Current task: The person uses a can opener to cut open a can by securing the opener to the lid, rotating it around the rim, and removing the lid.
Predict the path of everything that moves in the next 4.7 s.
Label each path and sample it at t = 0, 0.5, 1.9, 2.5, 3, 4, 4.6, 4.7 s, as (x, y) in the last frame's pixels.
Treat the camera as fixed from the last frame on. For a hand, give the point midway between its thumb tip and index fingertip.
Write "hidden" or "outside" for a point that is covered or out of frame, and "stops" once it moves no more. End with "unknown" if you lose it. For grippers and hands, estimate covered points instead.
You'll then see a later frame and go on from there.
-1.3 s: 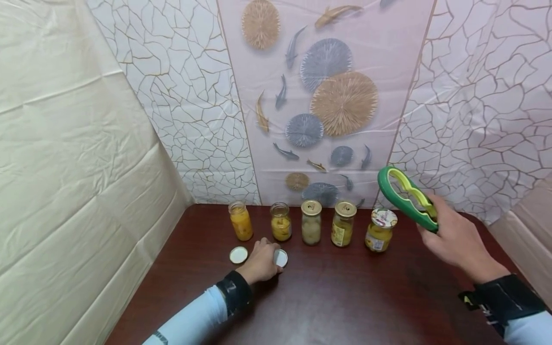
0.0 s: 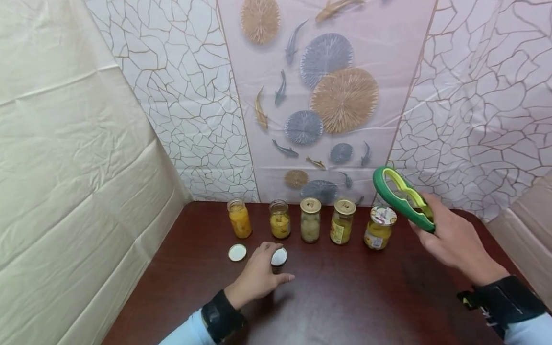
green and yellow jar opener: (404, 198) (400, 201) (385, 220) (372, 226) (341, 241) (335, 252) (336, 259) (336, 260)
glass jar of pale white fruit: (310, 223) (310, 223) (308, 222) (312, 254) (327, 264) (332, 271) (336, 283) (337, 284)
gold jar lid with white inside: (310, 204) (310, 204) (310, 207) (313, 238) (334, 244) (343, 254) (343, 259) (343, 260)
left hand: (293, 257) (298, 254) (321, 220) (325, 250) (340, 260) (348, 264) (352, 279) (352, 279)
right hand: (418, 207) (413, 209) (401, 224) (390, 230) (372, 240) (367, 254) (372, 260) (372, 261)

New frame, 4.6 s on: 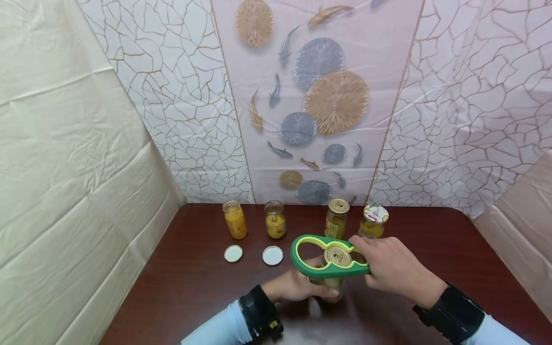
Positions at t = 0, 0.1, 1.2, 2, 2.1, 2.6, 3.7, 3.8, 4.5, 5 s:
green and yellow jar opener: (330, 257) (331, 257) (368, 244) (371, 246) (372, 247) (374, 250) (361, 252) (361, 252) (359, 253) (357, 250)
glass jar of pale white fruit: (331, 280) (332, 280) (294, 266) (298, 242) (302, 237) (305, 229) (306, 223) stops
gold jar lid with white inside: (337, 256) (338, 256) (373, 245) (376, 247) (377, 248) (379, 251) (367, 254) (366, 254) (364, 255) (363, 251)
left hand: (346, 275) (346, 275) (307, 265) (309, 240) (312, 236) (316, 229) (316, 221) (317, 220) (314, 215) (310, 237)
right hand: (366, 257) (366, 257) (394, 253) (396, 257) (397, 257) (399, 260) (387, 258) (387, 258) (386, 260) (382, 254)

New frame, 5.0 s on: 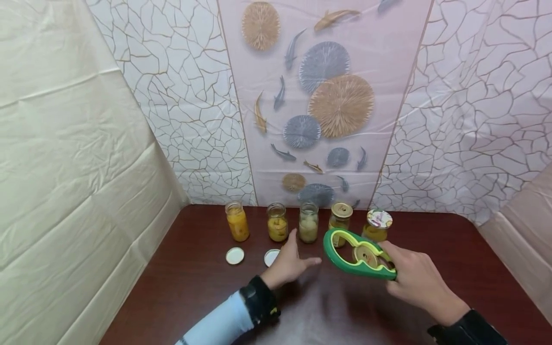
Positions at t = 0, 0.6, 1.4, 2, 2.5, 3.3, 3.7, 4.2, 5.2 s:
green and yellow jar opener: (360, 255) (361, 254) (334, 261) (339, 259) (348, 256) (385, 240) (391, 239) (391, 243) (389, 237)
gold jar lid with white inside: (366, 256) (367, 255) (342, 262) (347, 261) (347, 258) (315, 278) (311, 279) (311, 279) (310, 262)
left hand: (312, 240) (315, 268) (344, 261) (352, 257) (352, 260) (324, 276) (319, 280) (319, 281) (317, 263)
right hand: (386, 259) (386, 259) (360, 264) (364, 263) (371, 257) (398, 244) (400, 244) (401, 248) (399, 238)

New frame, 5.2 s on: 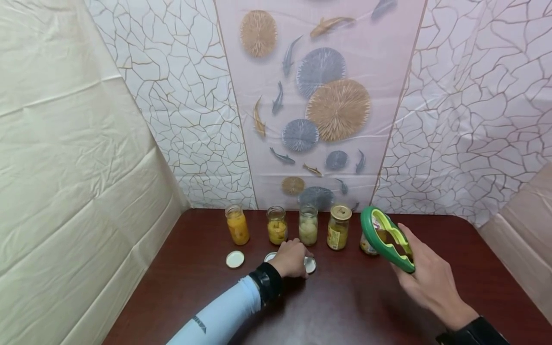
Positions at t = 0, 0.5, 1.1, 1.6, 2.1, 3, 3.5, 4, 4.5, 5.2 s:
green and yellow jar opener: (387, 239) (381, 248) (383, 248) (377, 245) (384, 235) (385, 237) (378, 234) (352, 241) (353, 242) (349, 246)
labelled glass jar of yellow fruit: (338, 231) (338, 231) (338, 231) (338, 231) (338, 231) (339, 227) (344, 243) (343, 257) (343, 258) (345, 262)
gold jar lid with white inside: (341, 212) (341, 212) (341, 212) (341, 212) (341, 212) (341, 212) (349, 227) (350, 241) (353, 242) (356, 247)
left hand: (317, 266) (317, 265) (321, 271) (320, 275) (340, 252) (346, 225) (355, 239) (354, 253) stops
right hand: (398, 240) (394, 250) (397, 250) (393, 246) (402, 237) (401, 239) (396, 231) (373, 236) (378, 239) (373, 251)

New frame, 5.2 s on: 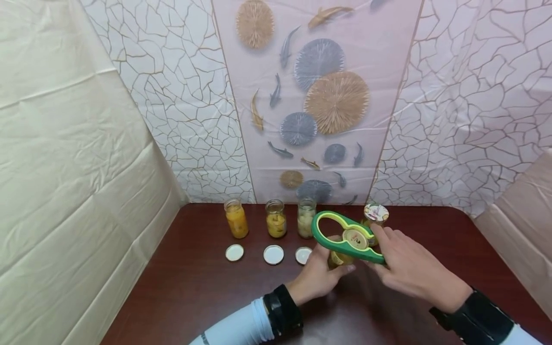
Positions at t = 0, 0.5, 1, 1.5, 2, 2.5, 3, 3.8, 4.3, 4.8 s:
green and yellow jar opener: (348, 239) (345, 241) (344, 253) (346, 254) (380, 228) (382, 228) (380, 232) (377, 235) (374, 239) (373, 242)
labelled glass jar of yellow fruit: (344, 255) (344, 267) (342, 274) (344, 275) (330, 270) (325, 260) (331, 239) (335, 226) stops
gold jar lid with white inside: (354, 240) (352, 243) (352, 252) (353, 254) (387, 230) (388, 231) (386, 235) (384, 238) (380, 243) (379, 244)
left hand: (354, 249) (356, 256) (352, 265) (353, 266) (338, 263) (334, 255) (341, 233) (342, 220) (340, 220) (324, 246)
right hand: (372, 243) (378, 249) (376, 252) (378, 254) (406, 237) (408, 238) (407, 241) (404, 243) (398, 247) (397, 249)

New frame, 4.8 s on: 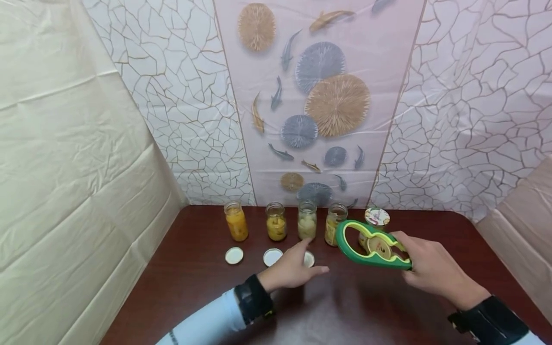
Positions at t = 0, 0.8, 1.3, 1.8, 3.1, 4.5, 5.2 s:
green and yellow jar opener: (373, 245) (357, 258) (347, 265) (348, 264) (384, 257) (390, 249) (400, 234)
gold jar lid with white inside: (379, 247) (363, 260) (354, 265) (356, 264) (334, 278) (336, 268) (335, 265)
left hand: (324, 249) (342, 258) (355, 264) (359, 262) (343, 277) (343, 270) (344, 262)
right hand: (398, 252) (382, 259) (375, 261) (374, 259) (407, 252) (407, 250) (414, 243)

